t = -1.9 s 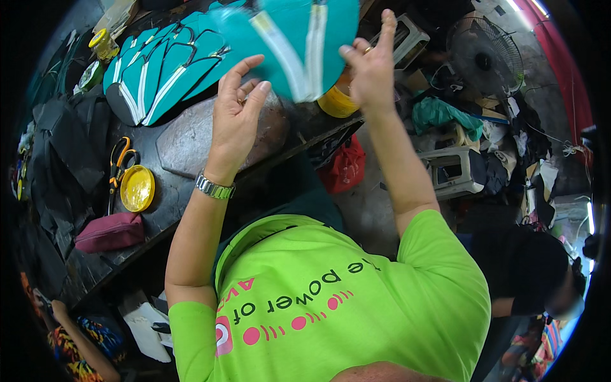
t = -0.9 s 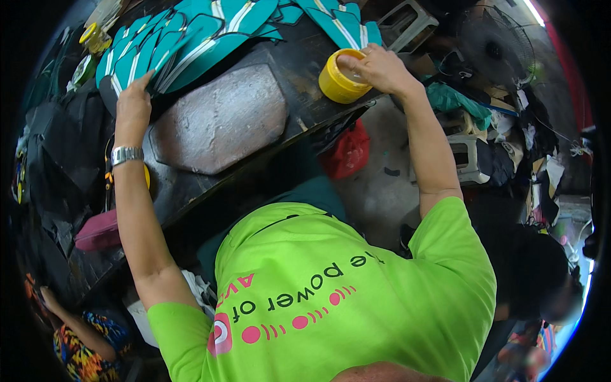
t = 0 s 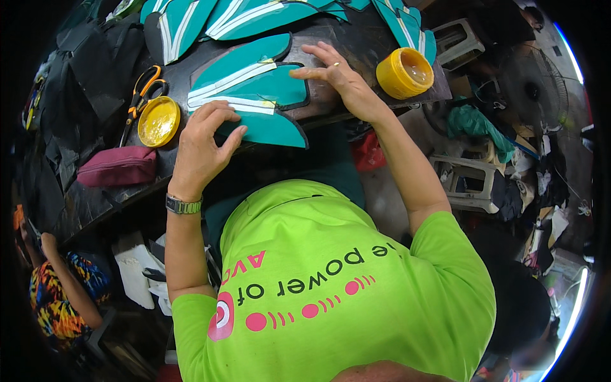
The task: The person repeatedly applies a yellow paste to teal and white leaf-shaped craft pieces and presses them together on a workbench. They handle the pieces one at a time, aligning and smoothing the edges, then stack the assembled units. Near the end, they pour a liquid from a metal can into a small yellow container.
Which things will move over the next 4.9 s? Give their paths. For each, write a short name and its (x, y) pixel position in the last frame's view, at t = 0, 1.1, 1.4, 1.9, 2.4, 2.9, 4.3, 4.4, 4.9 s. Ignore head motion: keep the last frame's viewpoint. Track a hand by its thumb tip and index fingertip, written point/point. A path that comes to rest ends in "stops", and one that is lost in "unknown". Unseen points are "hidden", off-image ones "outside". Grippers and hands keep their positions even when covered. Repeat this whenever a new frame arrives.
left hand: (239, 129)/(235, 117) (249, 108)/(241, 69) (244, 102)/(241, 69) (246, 98)/(241, 68) (250, 99)/(241, 67) unknown
right hand: (327, 73)/(294, 77) (268, 97)/(256, 62) (273, 105)/(256, 73) (290, 94)/(275, 64) (310, 89)/(288, 75) (313, 96)/(294, 85) (279, 79)/(279, 40) (276, 91)/(271, 50) (268, 84)/(267, 40)

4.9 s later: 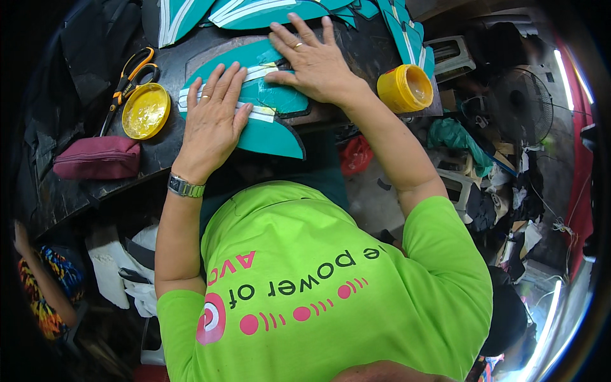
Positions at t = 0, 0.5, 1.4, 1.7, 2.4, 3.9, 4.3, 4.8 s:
teal shoe upper with white stripes: (250, 96) (253, 92) (250, 63) (245, 65) (249, 69) (224, 44) (373, 44) (419, 86)
left hand: (251, 108)/(241, 70) (242, 101)/(211, 52) (228, 58)/(221, 40) (230, 58)/(224, 39) (229, 63)/(224, 44) (193, 55)/(185, 40) (318, 92)/(323, 69) (293, 104)/(301, 95)
right hand: (266, 82)/(271, 35) (318, 92)/(301, 72) (390, 103)/(394, 97) (266, 105)/(255, 68) (289, 117)/(275, 86) (306, 116)/(361, 60) (405, 79)/(466, 66) (432, 100)/(458, 93)

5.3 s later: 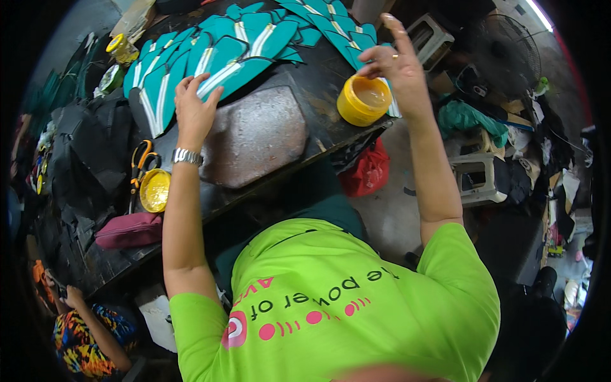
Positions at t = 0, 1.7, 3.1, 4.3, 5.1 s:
stack of teal shoe uppers: (234, 57) (232, 45) (243, 62) (251, 75) (232, 59)
left hand: (219, 89)/(207, 75) (251, 59)/(242, 34) (212, 87)/(195, 76) (221, 94)/(173, 52) (200, 60)/(169, 55)
right hand: (374, 58)/(380, 24) (254, 20)/(321, 7) (279, 42)/(278, 24) (302, 79)/(295, 52) (257, 65)/(280, 29)

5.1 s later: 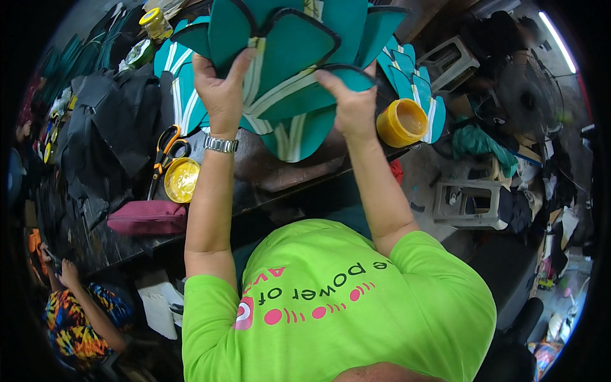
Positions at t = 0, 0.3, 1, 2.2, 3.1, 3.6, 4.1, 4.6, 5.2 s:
stack of teal shoe uppers: (291, 62) (322, 53) (293, 70) (294, 83) (269, 78) (195, 108) (260, 124) (241, 118) (186, 86)
left hand: (255, 55)/(221, 42) (249, 83)/(203, 69) (196, 102)/(182, 85) (287, 107)/(228, 69) (259, 101)/(240, 85) (169, 154)/(168, 132) (227, 168)/(209, 130) (197, 153)/(181, 130) (167, 76)/(161, 76)
right hand: (317, 74)/(343, 43) (364, 59)/(384, 30) (353, 57)/(372, 26) (345, 67)/(334, 60) (304, 88)/(307, 63) (327, 116)/(302, 84) (313, 96)/(314, 42) (299, 120)/(286, 103) (329, 38)/(367, 9)

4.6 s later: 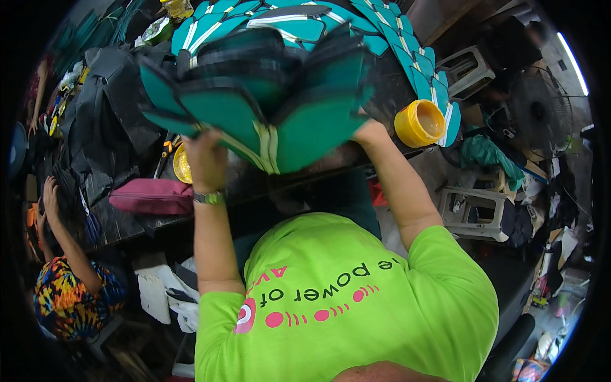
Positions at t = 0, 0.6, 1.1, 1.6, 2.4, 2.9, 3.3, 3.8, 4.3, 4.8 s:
stack of teal shoe uppers: (263, 100) (204, 65) (211, 83) (211, 71) stops
teal shoe upper with white stripes: hidden (315, 36) (229, 36) (204, 63) hidden hidden hidden hidden hidden hidden
teal shoe upper with white stripes: hidden hidden hidden hidden (278, 20) (213, 60) stops
black fabric piece: hidden hidden hidden hidden hidden (119, 89) (119, 89) (105, 93) (84, 118) (76, 145)
left hand: (211, 133)/(196, 108) (185, 55)/(178, 54) (197, 57)/(169, 52) (216, 77)/(207, 53) (175, 58)/(173, 51) (216, 104)/(206, 70) (208, 93)/(195, 62) (135, 94)/(117, 71) (67, 92)/(68, 94) (82, 113)/(76, 114)
right hand: (318, 110)/(307, 92) (357, 31)/(395, 8) (268, 28)/outside (230, 62)/(249, 26) outside (263, 17)/outside (302, 27)/(323, 1) (289, 42)/(301, 11) (295, 44)/(295, 12) (322, 9)/outside

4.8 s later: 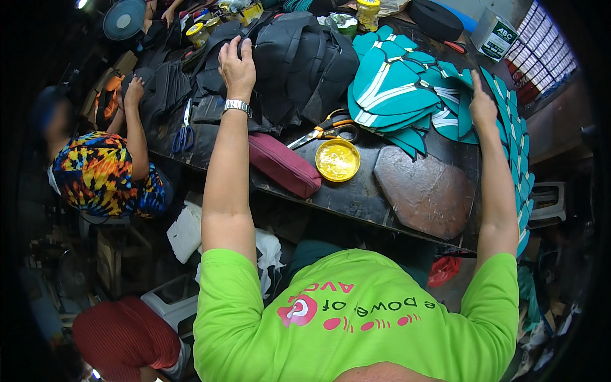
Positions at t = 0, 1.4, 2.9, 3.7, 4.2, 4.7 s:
black fabric piece: (229, 62) (269, 45) stops
teal and black striped shoe upper: (460, 95) (394, 94) hidden hidden hidden hidden
teal shoe upper with white stripes: hidden (463, 120) (463, 120) (463, 120) (462, 116) (473, 113)
left hand: (248, 40)/(238, 36) (378, 135)/(354, 89) (358, 103)/(342, 81) unknown
right hand: (477, 98)/(473, 69) (457, 93)/(449, 70) (467, 102)/(463, 74) (456, 109)/(473, 89) (448, 110)/(471, 92) (475, 98)/(487, 76)

